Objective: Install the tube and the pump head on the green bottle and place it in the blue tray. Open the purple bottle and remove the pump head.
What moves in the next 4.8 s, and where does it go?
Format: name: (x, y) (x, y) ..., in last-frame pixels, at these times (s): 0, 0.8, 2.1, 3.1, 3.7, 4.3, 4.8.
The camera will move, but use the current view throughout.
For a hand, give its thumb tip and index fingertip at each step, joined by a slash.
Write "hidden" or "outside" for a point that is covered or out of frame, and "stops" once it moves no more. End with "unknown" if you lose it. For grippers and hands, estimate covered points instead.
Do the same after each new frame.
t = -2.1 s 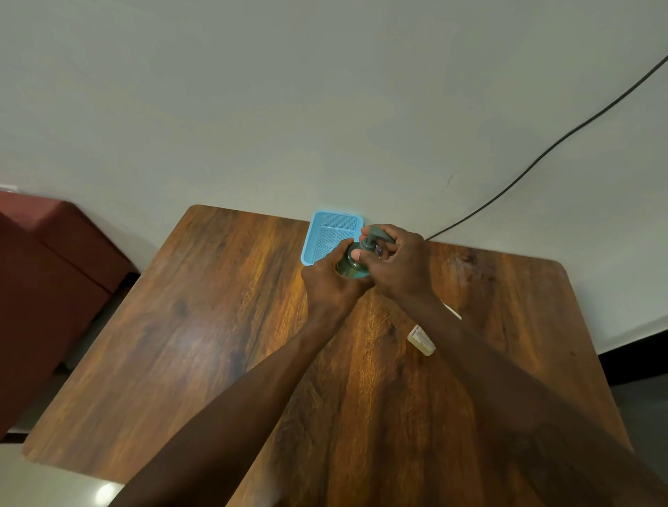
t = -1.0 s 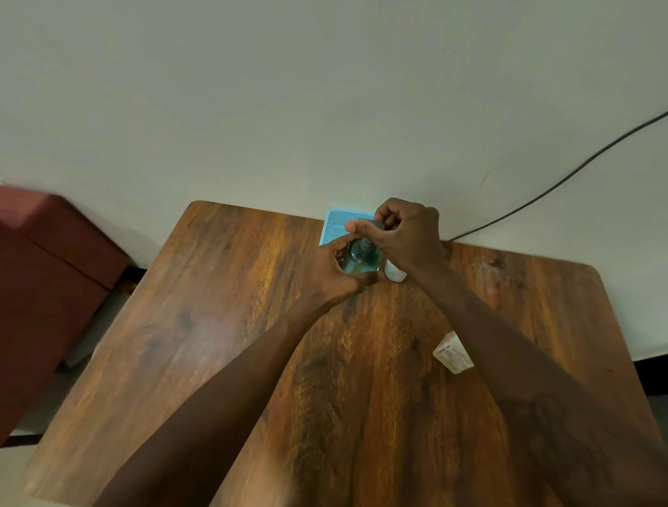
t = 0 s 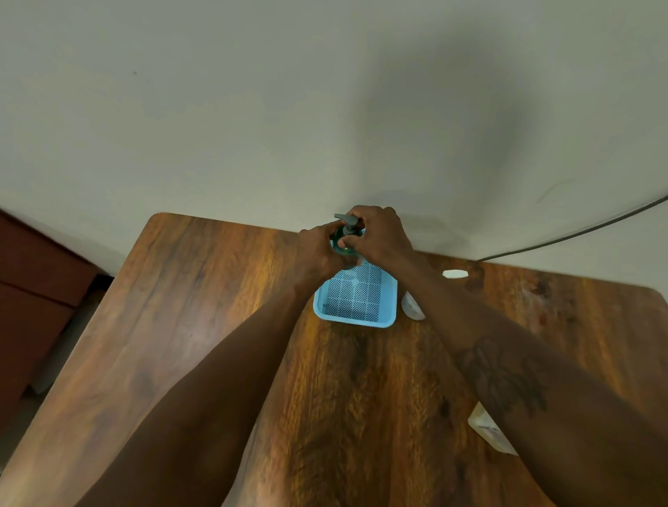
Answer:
purple bottle: (412, 306) (412, 306) (449, 321) (461, 366) (461, 364) (393, 373) (375, 390)
short white pump head: (455, 274) hidden (536, 343) (604, 448) (619, 440) (641, 471) (483, 454)
left hand: (363, 261)/(351, 233) (372, 279)/(344, 263) (538, 388)/(475, 321) (581, 484)/(533, 393) (562, 477)/(512, 382) (459, 474)/(414, 390) (428, 475)/(385, 406)
right hand: (340, 245)/(349, 233) (387, 256)/(389, 238) (506, 362)/(531, 331) (547, 465)/(572, 329) (538, 438)/(553, 372) (575, 449)/(582, 403) (462, 440)/(479, 437)

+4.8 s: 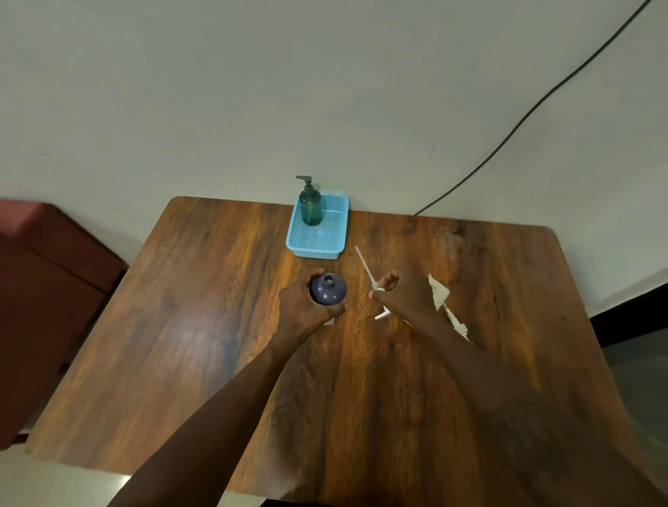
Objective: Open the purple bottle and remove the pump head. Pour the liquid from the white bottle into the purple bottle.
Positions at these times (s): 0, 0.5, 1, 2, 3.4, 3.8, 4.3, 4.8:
purple bottle: (329, 292) (324, 303) (327, 303) (378, 294) (399, 270) stops
short white pump head: (376, 287) (359, 312) (362, 327) stops
white square bottle: (437, 293) (437, 293) (437, 293) (423, 298) (444, 241) (454, 235) (457, 231) (458, 228)
left hand: (346, 307)/(323, 275) (339, 318)/(318, 286) (342, 317)/(323, 287) (396, 314)/(372, 278) (416, 285)/(392, 246) stops
right hand: (371, 291)/(380, 288) (357, 318)/(363, 314) (361, 315)/(369, 312) (409, 310)/(438, 280) (437, 254)/(443, 215) (443, 250)/(444, 212) stops

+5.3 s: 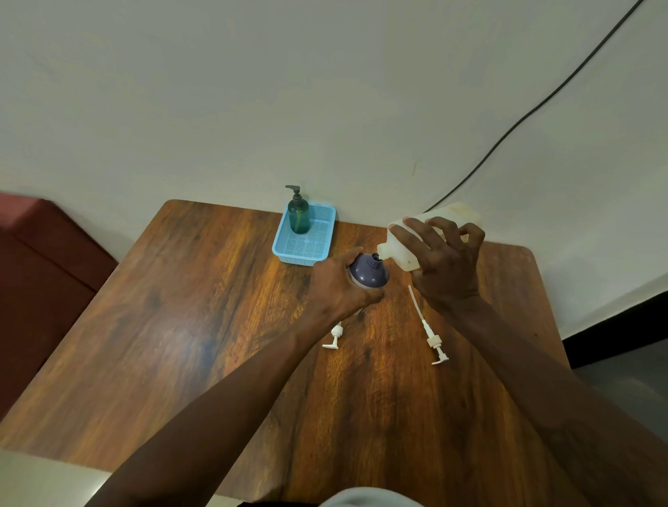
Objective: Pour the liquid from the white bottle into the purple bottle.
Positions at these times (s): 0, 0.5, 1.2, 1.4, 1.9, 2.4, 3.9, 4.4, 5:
white square bottle: (427, 237) (428, 234) (429, 233) (428, 231) (429, 229) (429, 229) (429, 223) (429, 221) (426, 218)
right hand: (414, 254)/(407, 220) (413, 253)/(406, 220) (415, 253)/(405, 219) (415, 252)/(405, 218) (415, 251)/(403, 218) (416, 250)/(403, 218) (417, 243)/(399, 216) (417, 240)/(397, 215) (412, 237)/(391, 215)

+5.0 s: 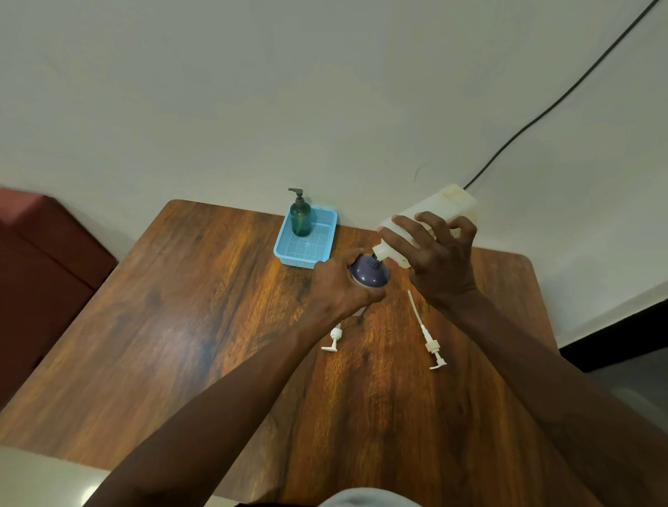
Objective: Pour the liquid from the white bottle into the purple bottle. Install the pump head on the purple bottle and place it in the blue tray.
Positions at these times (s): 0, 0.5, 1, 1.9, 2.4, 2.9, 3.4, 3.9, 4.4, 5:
purple bottle: (368, 274) (367, 273) (368, 274) (364, 276) (350, 287) (342, 291) (315, 300) (289, 303) (288, 295) (309, 293)
short white pump head: (336, 333) (336, 333) (336, 333) (336, 333) (336, 333) (336, 333) (336, 333) (337, 348) (347, 261) (340, 247)
white square bottle: (428, 224) (426, 221) (425, 218) (402, 256) (400, 297) (399, 304) (388, 305) stops
left hand: (386, 290)/(368, 255) (385, 289)/(368, 253) (384, 291)/(366, 255) (383, 294)/(366, 259) (369, 303)/(349, 272) (359, 305)/(339, 275) (331, 313)/(310, 284) (305, 315)/(285, 287) (304, 310)/(286, 281) (324, 307)/(308, 275)
right hand: (413, 242)/(393, 220) (410, 238)/(390, 220) (405, 239)/(386, 222) (394, 273)/(402, 230) (388, 309)/(408, 275) (385, 318)/(408, 284) (347, 309)/(344, 292) (343, 351)/(331, 341) (340, 266)/(347, 252) (333, 257)/(335, 238)

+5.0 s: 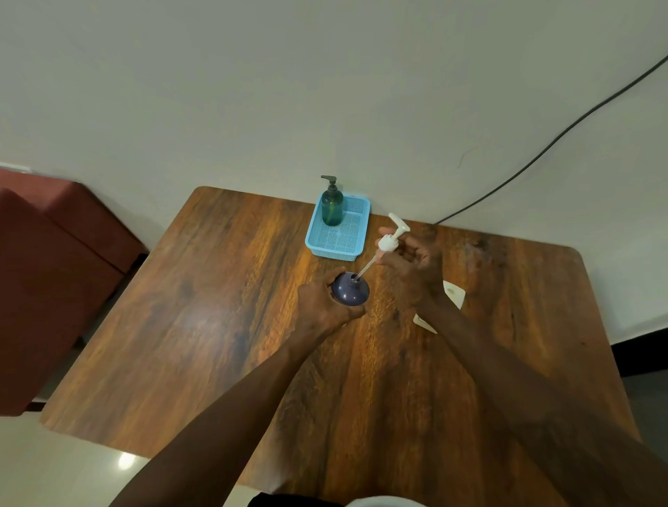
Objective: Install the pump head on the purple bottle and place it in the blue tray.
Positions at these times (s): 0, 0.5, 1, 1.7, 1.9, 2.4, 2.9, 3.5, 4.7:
purple bottle: (350, 291) (363, 275) (372, 269) (366, 263) (367, 258) (359, 254) (367, 258) (339, 231) (321, 223)
short white pump head: (387, 244) (371, 252) (387, 238) (375, 230) (378, 232) (373, 226) (374, 217) (345, 201) (324, 206)
left hand: (367, 306)/(348, 271) (387, 288)/(366, 250) (394, 278)/(369, 244) (390, 274)/(368, 241) (390, 270)/(367, 230) (382, 254)/(363, 235) (384, 262)/(367, 233) (355, 239)/(333, 213) (332, 235)/(324, 212)
right hand: (380, 255)/(381, 234) (370, 262)/(372, 247) (368, 252)/(384, 215) (362, 247)/(391, 206) (366, 251)/(374, 201) (356, 237)/(376, 205) (370, 235)/(366, 206) (334, 211)/(339, 193) (320, 215)/(324, 201)

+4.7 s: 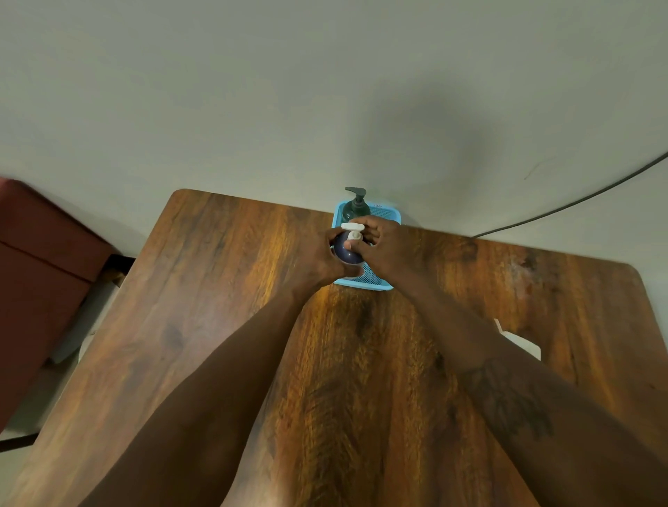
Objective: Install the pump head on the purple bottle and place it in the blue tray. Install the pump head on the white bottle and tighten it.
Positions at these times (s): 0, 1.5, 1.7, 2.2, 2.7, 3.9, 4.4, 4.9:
white square bottle: (522, 347) (522, 347) (522, 347) (512, 364) (511, 362) (473, 341) (456, 340) (475, 337)
long white pump head: (555, 427) (555, 427) (555, 427) (558, 397) (559, 399) outside outside outside
left hand: (365, 271)/(351, 236) (486, 348)/(468, 285) (524, 387)/(509, 319) (520, 388)/(510, 337) (518, 385)/(506, 336) (492, 355)/(458, 307) (473, 352)/(441, 305) (494, 353)/(460, 300)
right hand: (349, 245)/(353, 224) (505, 305)/(512, 276) (550, 324)/(556, 302) (530, 389)/(529, 377) (528, 401)/(530, 375) (624, 344)/(595, 314) (646, 295)/(600, 297) (640, 280)/(590, 292)

